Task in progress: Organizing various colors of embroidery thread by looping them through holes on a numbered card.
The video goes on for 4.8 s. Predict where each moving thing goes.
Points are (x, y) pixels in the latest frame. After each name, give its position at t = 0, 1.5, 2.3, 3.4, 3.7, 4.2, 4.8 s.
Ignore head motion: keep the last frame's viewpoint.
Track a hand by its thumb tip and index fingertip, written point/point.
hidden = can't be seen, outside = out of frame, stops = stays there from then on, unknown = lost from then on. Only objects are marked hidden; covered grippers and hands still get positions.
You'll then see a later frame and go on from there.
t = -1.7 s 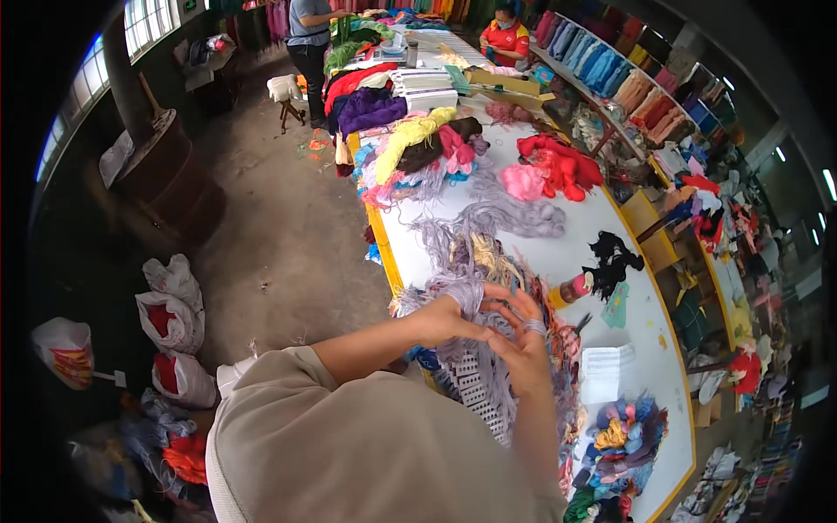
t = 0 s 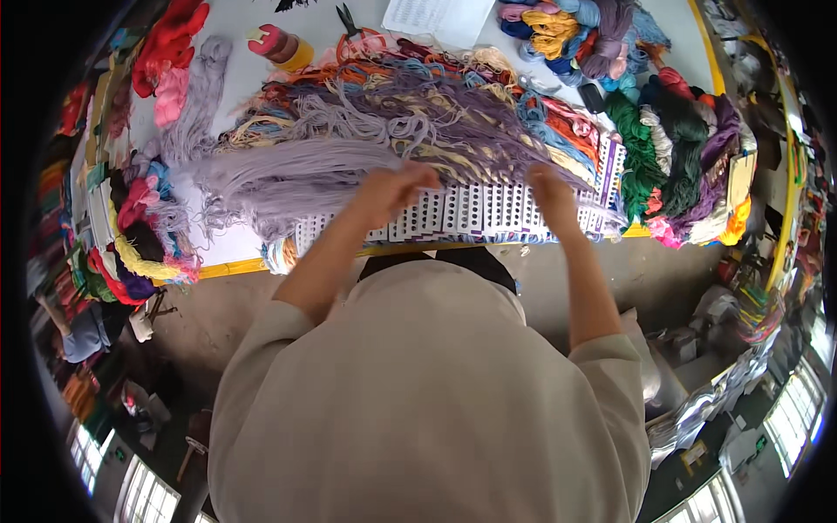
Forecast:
lavender embroidery thread bundle: (314, 173) (364, 163) (336, 178) (318, 188) (341, 213) (335, 204) (340, 201)
left hand: (418, 182)/(423, 178) (431, 182)/(436, 191) (288, 173)/(290, 180) (340, 189)/(381, 164) (329, 190)/(379, 180) (382, 219)/(401, 196) (379, 202)/(399, 183)
right hand: (541, 182)/(539, 174) (471, 196)/(470, 192) (464, 204)/(473, 188) (385, 199)/(385, 194) (396, 203)/(391, 196) (405, 213)/(400, 207) (426, 200)/(422, 203)

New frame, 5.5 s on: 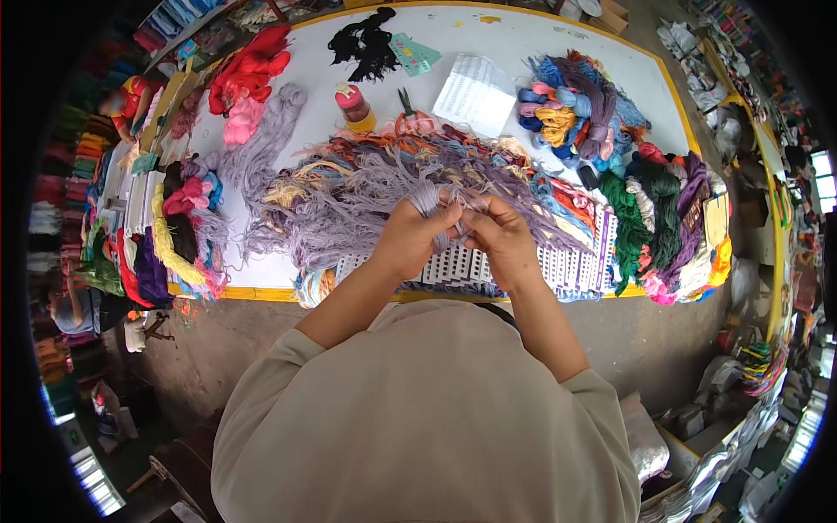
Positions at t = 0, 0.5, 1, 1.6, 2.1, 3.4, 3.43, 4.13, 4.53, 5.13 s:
lavender embroidery thread bundle: (421, 201) (420, 204) (405, 205) (412, 198) (380, 196) (414, 229) (415, 228) (409, 224) (416, 223) (429, 222)
left hand: (454, 205)/(457, 202) (448, 201)/(463, 197) (436, 201)/(448, 202) (351, 160)/(364, 165) (216, 179)/(209, 183) (490, 256)/(482, 262) (492, 254)/(484, 262) (460, 240)/(462, 249) (471, 238)/(470, 245) (490, 243)/(497, 251)
right hand: (470, 211)/(465, 204) (463, 213)/(458, 206) (453, 220)/(451, 210) (577, 209)/(570, 204) (705, 269)/(708, 266) (501, 252)/(499, 251) stops

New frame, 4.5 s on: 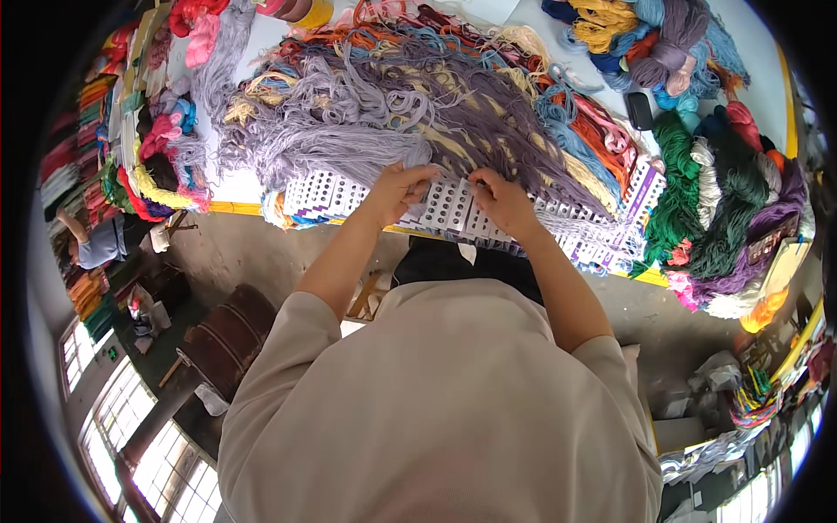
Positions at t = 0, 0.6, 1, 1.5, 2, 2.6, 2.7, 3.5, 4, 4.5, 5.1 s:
lavender embroidery thread bundle: (356, 149) (364, 154) (344, 151) (307, 147) (286, 172) (310, 181) (304, 186) (313, 179) (315, 178) (332, 182) (312, 155)
left hand: (432, 169)/(432, 176) (449, 185)/(461, 195) (392, 165)/(392, 179) (231, 134)/(246, 141) (320, 168)/(386, 142) (312, 164)/(374, 155) (298, 170)/(372, 159) (319, 173)/(393, 164) (334, 190)/(402, 162) (328, 157)/(391, 148) (339, 155)/(385, 145)
right hand: (476, 189)/(476, 182) (471, 192)/(477, 181) (468, 203)/(482, 180) (470, 200)/(482, 179) (366, 196)/(367, 180) (401, 186)/(393, 185) (400, 187)/(393, 185) (386, 191)/(387, 191) (381, 190)/(380, 181) (403, 180)/(396, 178) (395, 177)/(388, 169)

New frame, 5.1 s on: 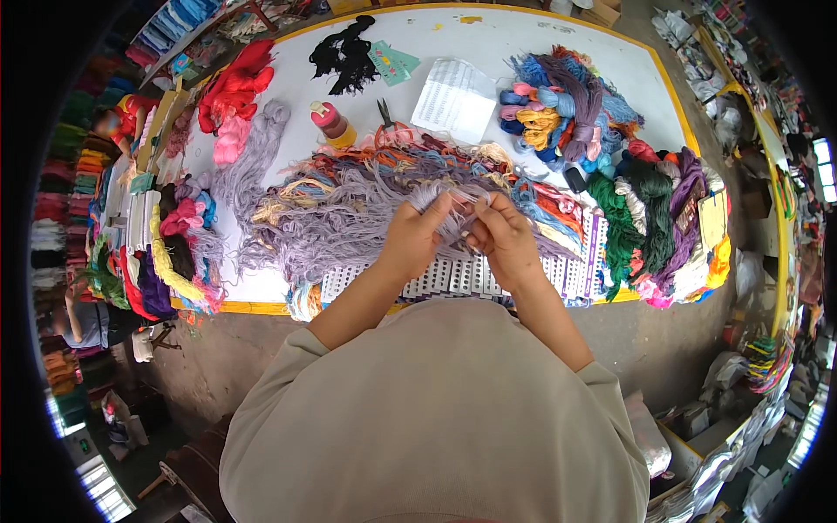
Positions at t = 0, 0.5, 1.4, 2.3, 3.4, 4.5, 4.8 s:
lavender embroidery thread bundle: (424, 199) (424, 201) (355, 217) (397, 242) (410, 239) (387, 220) (411, 201)
left hand: (445, 196)/(463, 196) (447, 194)/(469, 196) (220, 179)/(223, 178) (486, 269)/(479, 274) (476, 257)/(480, 261) (336, 176)/(363, 174) (413, 185)/(450, 180)
right hand: (478, 205)/(472, 203) (466, 211)/(464, 213) (698, 268)/(695, 277) (492, 261)/(492, 261) (491, 263)/(488, 259) (484, 262)/(488, 243) (465, 218)/(467, 209)

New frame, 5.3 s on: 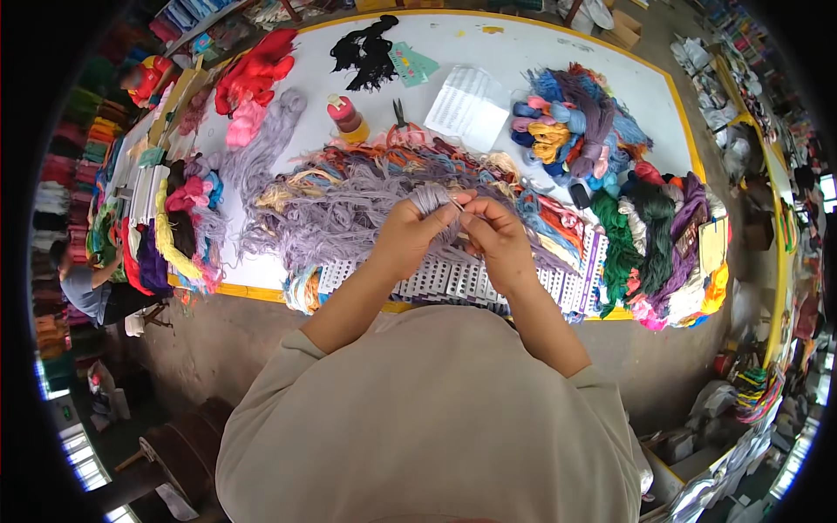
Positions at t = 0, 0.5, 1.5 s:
right hand: (465, 215)/(463, 216) (482, 212)/(478, 215) (487, 212)/(482, 213)

